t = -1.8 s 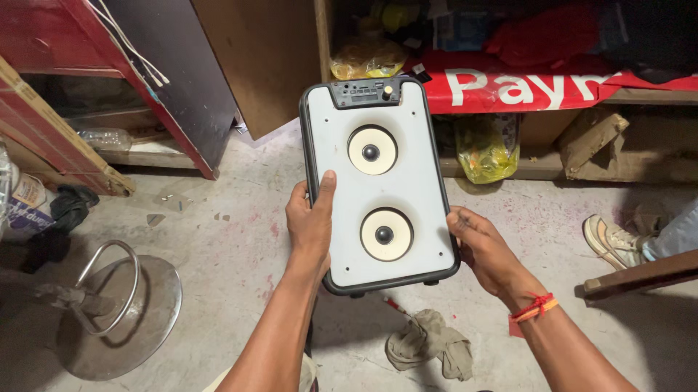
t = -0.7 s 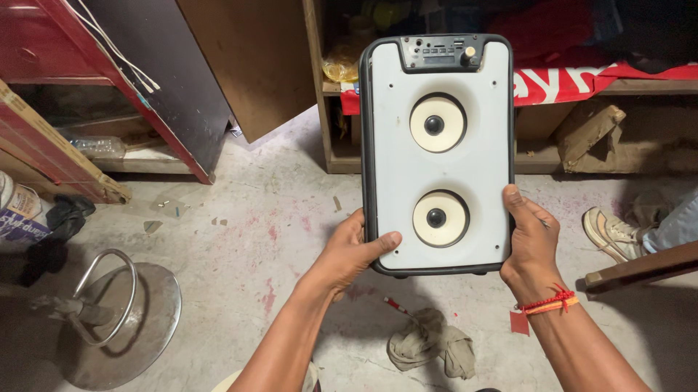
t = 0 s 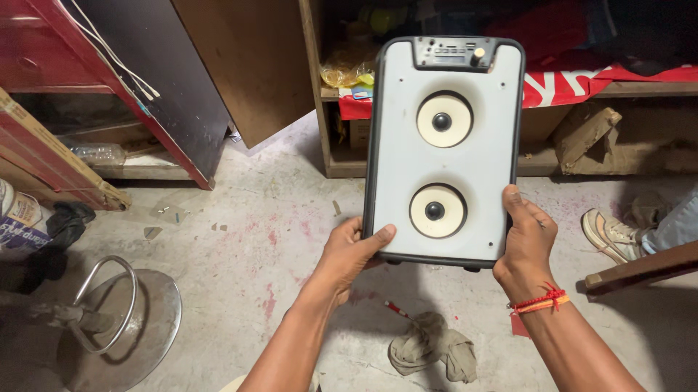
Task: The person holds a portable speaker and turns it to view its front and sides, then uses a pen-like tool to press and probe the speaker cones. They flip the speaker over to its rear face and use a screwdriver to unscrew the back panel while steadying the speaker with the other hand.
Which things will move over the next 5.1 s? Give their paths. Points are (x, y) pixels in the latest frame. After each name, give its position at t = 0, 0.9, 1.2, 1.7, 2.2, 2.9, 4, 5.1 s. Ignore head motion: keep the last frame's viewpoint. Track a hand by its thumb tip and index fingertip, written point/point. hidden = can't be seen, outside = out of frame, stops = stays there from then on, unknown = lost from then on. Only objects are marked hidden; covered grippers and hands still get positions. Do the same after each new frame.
white and black portable speaker: (442, 156) (428, 164) (433, 159) (453, 153) (451, 150) (448, 151) (457, 149) (460, 151)
left hand: (395, 227)/(390, 227) (404, 265)/(391, 246) (404, 258)/(385, 238) (416, 251)/(396, 205) (419, 245)/(384, 217) (411, 242)/(382, 220) (419, 238)/(390, 214) (417, 237)/(389, 220)
right hand: (511, 188)/(501, 197) (506, 190)/(500, 200) (508, 190)/(502, 199) (524, 188)/(510, 189) (521, 191)/(507, 197) (513, 193)/(505, 198) (522, 190)/(513, 197) (522, 191)/(516, 199)

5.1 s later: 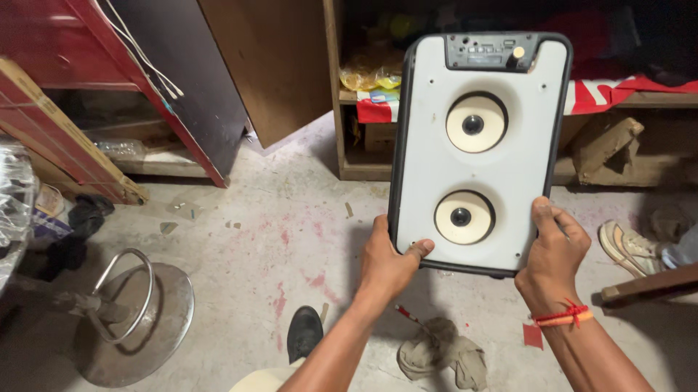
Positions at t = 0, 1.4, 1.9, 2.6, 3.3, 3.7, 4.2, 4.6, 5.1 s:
white and black portable speaker: (476, 157) (471, 167) (463, 167) (469, 149) (470, 158) (468, 157) (470, 158) (470, 158) (455, 157)
thin dark pen-like tool: (561, 229) (550, 216) (543, 216) (544, 214) (554, 207) (556, 204) (558, 206) (557, 205) (549, 203)
left hand: (429, 243)/(400, 225) (420, 236)/(410, 209) (395, 222)/(394, 210) (361, 217)/(377, 212) (406, 248)/(402, 224) (401, 241)/(403, 225) (399, 236)/(396, 223) (404, 235)/(401, 222) (398, 234)/(395, 232)
right hand: (539, 200)/(532, 208) (498, 206)/(519, 207) (490, 203)/(513, 203) (487, 201)/(514, 202) (497, 202)/(520, 200) (496, 201)/(520, 196) (497, 202)/(522, 198) (499, 200)/(522, 196) (483, 204)/(512, 198)

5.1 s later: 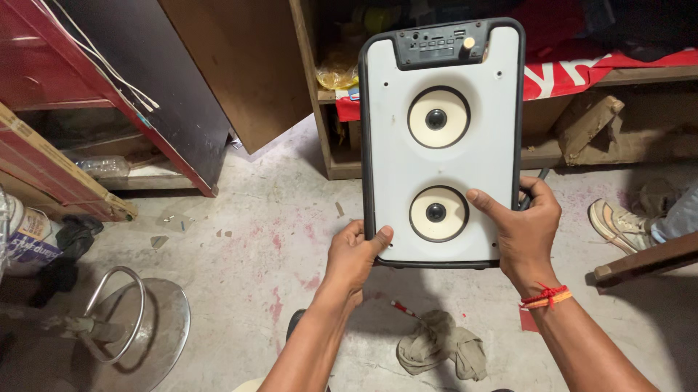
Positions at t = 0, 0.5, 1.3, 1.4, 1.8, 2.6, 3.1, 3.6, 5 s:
white and black portable speaker: (441, 148) (446, 146) (447, 152) (447, 155) (451, 150) (420, 162) (418, 156) (440, 155) (427, 160)
thin dark pen-like tool: (534, 186) (536, 187) (538, 191) (538, 193) (541, 190) (520, 185) (521, 186) (533, 190) (521, 194)
left hand: (391, 228)/(388, 227) (392, 224)/(389, 223) (410, 242)/(383, 225) (408, 243)/(382, 225) (412, 243)/(383, 226) (399, 249)/(383, 242) (396, 241)/(375, 232) (396, 226)/(395, 218) (393, 247)/(379, 228)
right hand: (471, 192)/(499, 183) (474, 189)/(502, 183) (476, 192)/(503, 187) (475, 193)/(502, 190) (477, 191)/(504, 187) (453, 200)/(483, 185) (451, 199)/(487, 187) (480, 193)/(501, 183) (457, 203)/(487, 191)

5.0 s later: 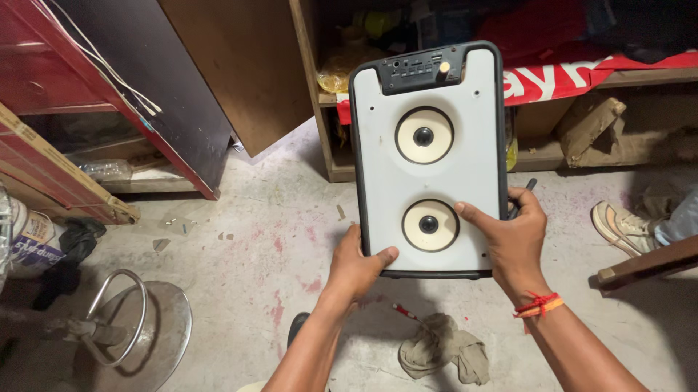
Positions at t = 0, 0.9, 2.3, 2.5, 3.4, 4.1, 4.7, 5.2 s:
white and black portable speaker: (429, 163) (417, 174) (394, 231) (412, 246) (415, 261) (410, 264) (410, 263) (413, 258)
thin dark pen-like tool: (522, 197) (506, 196) (524, 202) (528, 207) (487, 212) (480, 215) (480, 215) (490, 213)
left hand: (395, 250)/(380, 231) (342, 190)/(346, 211) (329, 189)/(344, 210) (353, 199)/(364, 218) (357, 198)/(373, 227) (349, 202)/(363, 213) (349, 202)/(357, 213) (379, 204)/(365, 202)
right hand: (459, 206)/(488, 194) (468, 197)/(479, 198) (513, 183)/(495, 193) (524, 183)/(496, 185) (454, 208)/(461, 199) (443, 214)/(454, 202) (444, 215)/(455, 201) (452, 209)/(462, 198)

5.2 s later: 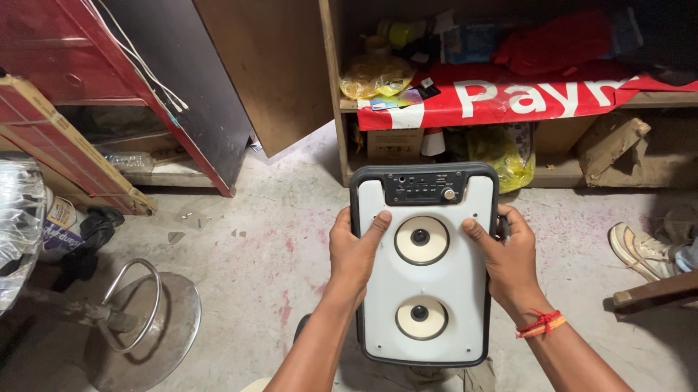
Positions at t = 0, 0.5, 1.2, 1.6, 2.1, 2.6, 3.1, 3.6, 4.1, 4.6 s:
white and black portable speaker: (422, 268) (419, 272) (412, 275) (420, 272) (417, 277) (424, 273) (420, 276) (426, 273) (411, 284) (426, 275)
thin dark pen-like tool: (503, 228) (498, 230) (489, 233) (500, 231) (496, 233) (505, 231) (501, 231) (506, 229) (488, 237) (507, 231)
left hand: (390, 211)/(377, 208) (384, 212)/(372, 216) (363, 205)/(367, 215) (364, 204)/(377, 208) (364, 209)/(371, 213) (371, 205)/(380, 208) (383, 219)/(369, 212) (373, 206)/(382, 216) (364, 210)/(366, 215) (383, 218)/(378, 209)
right hand: (464, 221)/(476, 210) (460, 223)/(473, 214) (449, 228)/(464, 218) (461, 222)/(474, 215) (459, 225)/(469, 219) (466, 222)/(476, 215) (463, 223)/(473, 216) (467, 224)/(479, 216) (448, 231)/(462, 225) (469, 223)/(480, 216)

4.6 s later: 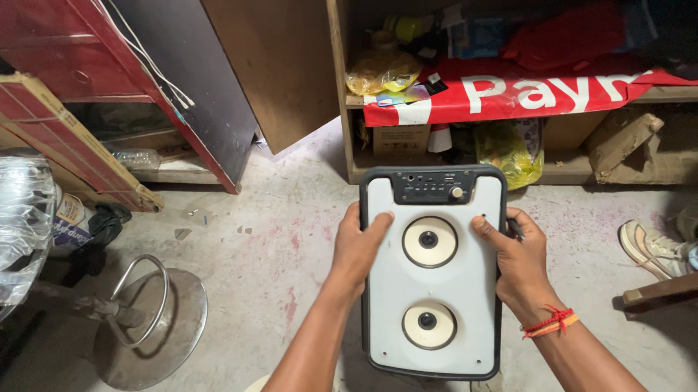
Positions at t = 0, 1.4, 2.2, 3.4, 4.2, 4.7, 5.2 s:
white and black portable speaker: (431, 272) (422, 278) (428, 275) (420, 277) (417, 280) (426, 273) (423, 279)
thin dark pen-like tool: (514, 229) (500, 231) (508, 229) (501, 233) (496, 233) (511, 230) (503, 232)
left hand: (388, 215)/(384, 206) (368, 204)/(374, 215) (385, 219)/(376, 208) (389, 219)/(376, 216) (363, 208)/(369, 219) (379, 213)/(380, 204) (374, 213)/(375, 213)
right hand: (475, 220)/(486, 214) (464, 225)/(475, 219) (473, 221)/(482, 218) (463, 224)/(475, 220) (458, 226)/(469, 222) (475, 219)/(484, 217) (469, 222)/(478, 220)

